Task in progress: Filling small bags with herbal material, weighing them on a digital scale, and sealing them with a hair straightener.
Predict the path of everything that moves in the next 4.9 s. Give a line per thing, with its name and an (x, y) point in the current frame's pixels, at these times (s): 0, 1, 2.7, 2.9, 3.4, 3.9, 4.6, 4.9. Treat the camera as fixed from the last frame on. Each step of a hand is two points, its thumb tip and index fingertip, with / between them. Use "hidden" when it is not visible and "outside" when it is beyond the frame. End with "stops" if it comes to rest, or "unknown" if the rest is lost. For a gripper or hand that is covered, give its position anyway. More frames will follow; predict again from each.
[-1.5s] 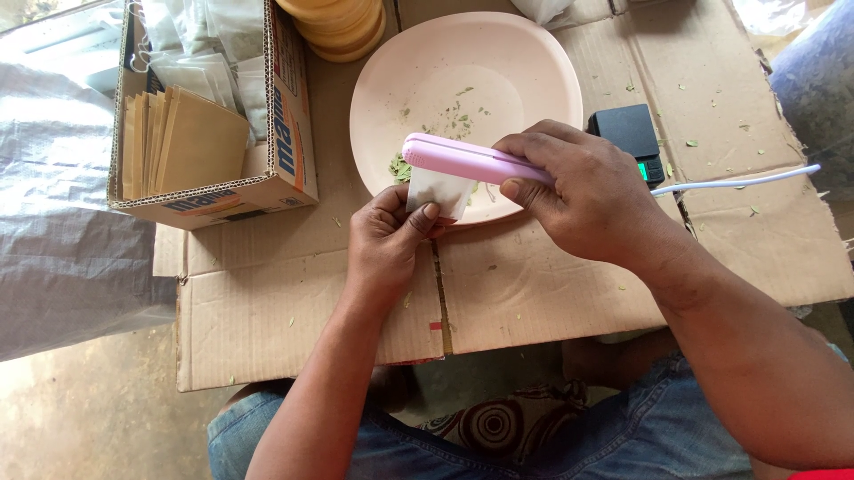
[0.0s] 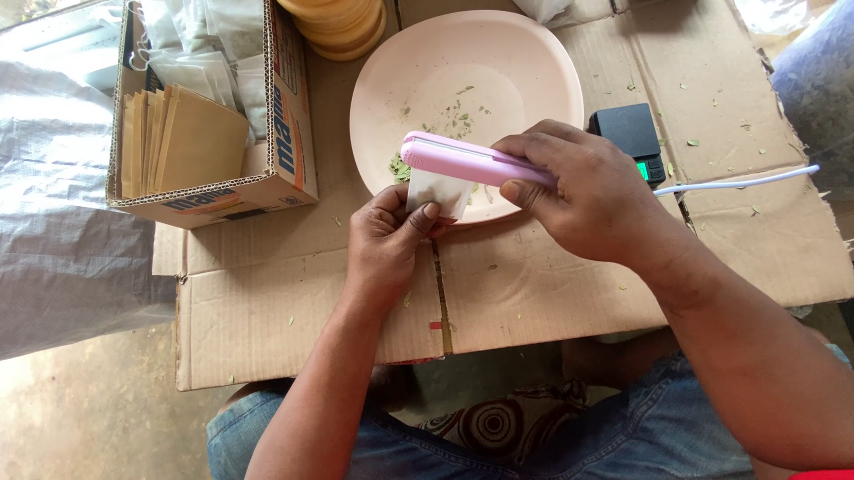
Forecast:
pink hair straightener: (500, 165) (692, 82) (701, 86) stops
white herb-filled tea bag: (440, 191) (435, 179) (433, 229) stops
brown paper sachet: hidden hidden outside outside outside (586, 45) (423, 184) (426, 184)
left hand: (436, 207)/(435, 195) (430, 206)/(428, 195) (397, 215)/(387, 185) (391, 206)/(383, 185) (391, 207)/(384, 186) (384, 198)/(377, 178) (385, 194)/(345, 149) (378, 195)/(343, 150)
right hand: (508, 186)/(498, 149) (703, 75)/(735, 48) outside outside outside unknown

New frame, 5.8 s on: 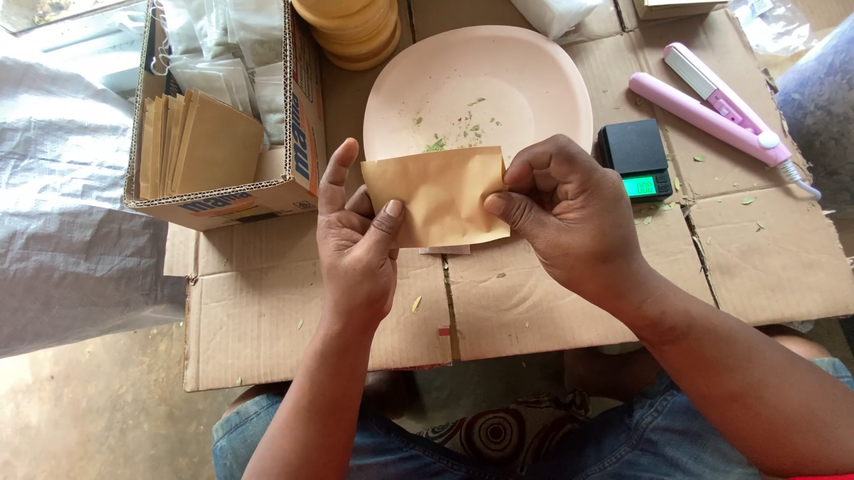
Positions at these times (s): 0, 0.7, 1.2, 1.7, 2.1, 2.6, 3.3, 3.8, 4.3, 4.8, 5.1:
white herb-filled tea bag: (446, 249) (446, 249) (446, 249) (446, 249) (446, 249) (446, 249) (446, 249) (446, 249) (444, 223) (494, 199) (483, 214)
brown paper sachet: (438, 197) (432, 198) (441, 203) (432, 209) (425, 225) (403, 221) (426, 237) (393, 233) (390, 236) (408, 223) (413, 226)
left hand: (395, 203)/(350, 145) (393, 203)/(348, 147) (381, 203)/(353, 152) (402, 212)/(389, 165) (359, 201)/(364, 177) (326, 187)/(333, 176) (429, 260)/(414, 176) (392, 257)/(394, 184) (393, 252)/(409, 190) (402, 245)/(421, 182) (402, 247)/(427, 185)
right hand: (486, 204)/(513, 188) (476, 214)/(465, 201) (485, 207)/(459, 198) (483, 207)/(446, 198) (489, 213)/(451, 202) (455, 288)/(431, 253) (443, 292)/(422, 268) (486, 206)/(469, 186) (442, 203)/(433, 186) (513, 181)/(509, 175) (494, 196)/(488, 184)

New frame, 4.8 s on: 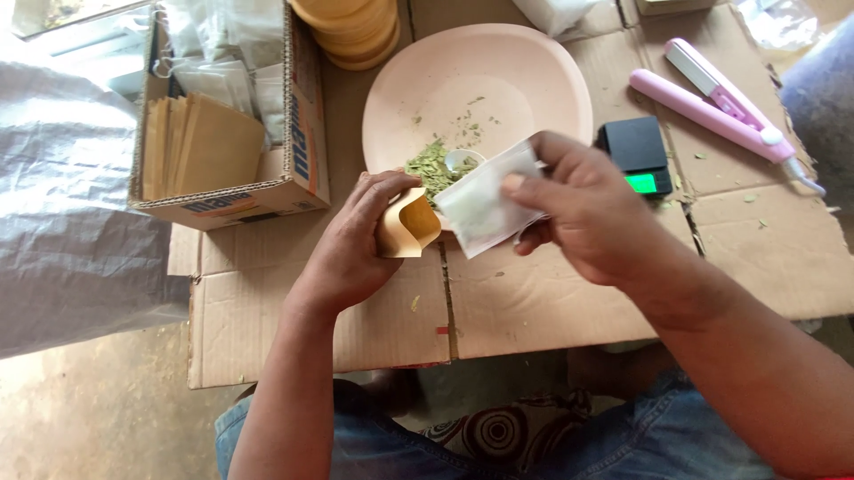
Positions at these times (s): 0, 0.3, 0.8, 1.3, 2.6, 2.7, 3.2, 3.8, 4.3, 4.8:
white herb-filled tea bag: (491, 200) (481, 214) (487, 210) (491, 211) (480, 229) (476, 231) (487, 263) (487, 294) (470, 277) hidden
brown paper sachet: (407, 224) (413, 227) (426, 227) (429, 228) (428, 229) (420, 230) (429, 255) (451, 273) (414, 217) (419, 218)
left hand: (401, 245)/(418, 183) (401, 248)/(424, 186) (402, 252)/(430, 185) (408, 254)/(431, 182) (411, 258)/(432, 177) (409, 261)/(431, 178) (417, 284)/(453, 204) (450, 282)/(488, 227) (365, 198)/(356, 141) (379, 184)/(398, 145)
right hand: (510, 182)/(506, 175) (491, 197)/(485, 185) (496, 189)/(496, 180) (472, 217)/(494, 184) (471, 220)/(488, 194) (490, 214)/(489, 166) (520, 260)/(464, 246) (484, 269)/(474, 264) (465, 242)/(438, 213) (477, 245)/(437, 202)

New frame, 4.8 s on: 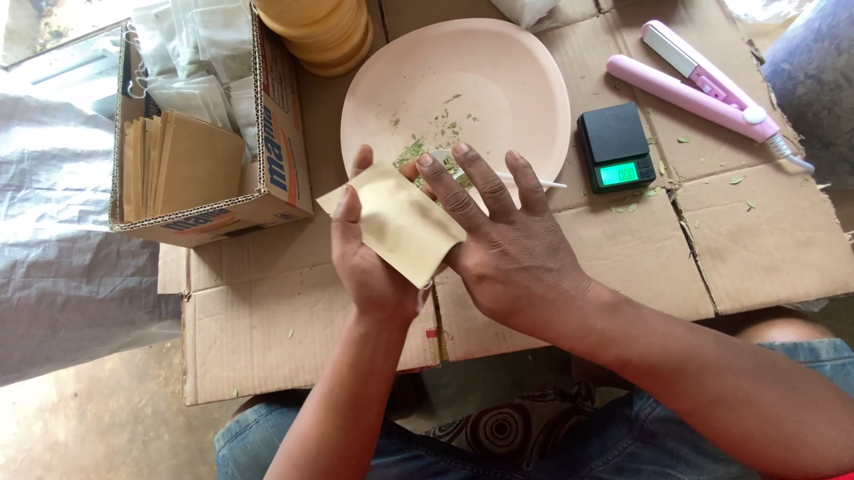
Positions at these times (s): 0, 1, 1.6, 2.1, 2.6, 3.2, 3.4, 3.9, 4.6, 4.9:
brown paper sachet: (394, 223) (397, 222) (364, 213) (377, 217) (395, 221) (395, 220) (395, 222) (378, 217) (382, 221) (387, 224)
left hand: (349, 191)/(368, 150) (347, 197)/(369, 156) (294, 197)/(332, 162) (312, 198)/(347, 162) (336, 198)/(368, 154) (334, 199)/(375, 153) (335, 197)/(377, 154) (312, 198)/(355, 160) (320, 202)/(361, 166) (322, 205)/(364, 173)
right hand: (455, 245)/(410, 205) (456, 238)/(419, 197) (461, 238)/(426, 220) (445, 258)/(401, 235) (461, 287)/(427, 264) (455, 286)/(425, 262) (457, 282)/(427, 269) (440, 264)/(410, 247) (438, 233)/(437, 238) (456, 223)/(438, 232)

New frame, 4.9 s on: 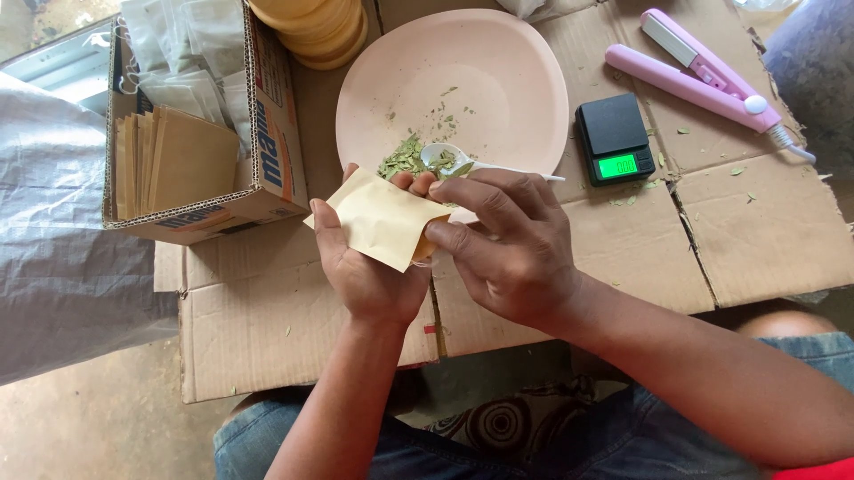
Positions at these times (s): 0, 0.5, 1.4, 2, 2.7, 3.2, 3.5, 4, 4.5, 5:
brown paper sachet: (380, 219) (376, 220) (387, 223) (382, 223) (384, 223) stops
left hand: (314, 200)/(357, 167) (309, 203)/(350, 169) (324, 207)/(365, 173) (316, 208)/(361, 173) (318, 209)/(361, 176) (322, 210)/(367, 175) (333, 214)/(378, 176) (343, 213)/(386, 175) (323, 212)/(385, 179) (327, 212)/(372, 174)
right hand: (449, 216)/(431, 226) (418, 250)/(423, 246) (455, 227)/(438, 237) (427, 244)/(425, 242) (440, 252)/(427, 247) (427, 233)/(435, 234) (441, 229)/(434, 233) (430, 230)/(434, 231) (451, 251)/(422, 255) (442, 259)/(420, 258)

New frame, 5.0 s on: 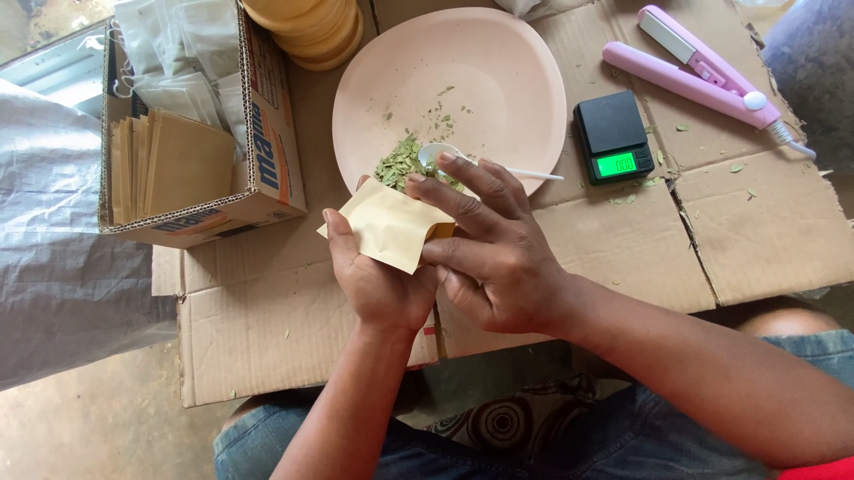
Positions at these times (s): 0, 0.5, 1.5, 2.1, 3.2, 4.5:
pink hair straightener: (694, 71) (694, 71) (694, 71) (694, 71) (694, 71) (495, 184)
brown paper sachet: (390, 224) (381, 224) (401, 200) (439, 239) (434, 237) (433, 234)
left hand: (327, 212)/(371, 173) (320, 212)/(367, 175) (366, 212)/(369, 171) (433, 243)/(428, 232) (412, 215)/(418, 225) (410, 211)/(419, 214)
right hand: (442, 258)/(420, 257) (446, 252)/(415, 253) (460, 197)/(461, 130) (446, 206)/(441, 156) (467, 181)/(469, 147) (504, 205)/(498, 167)

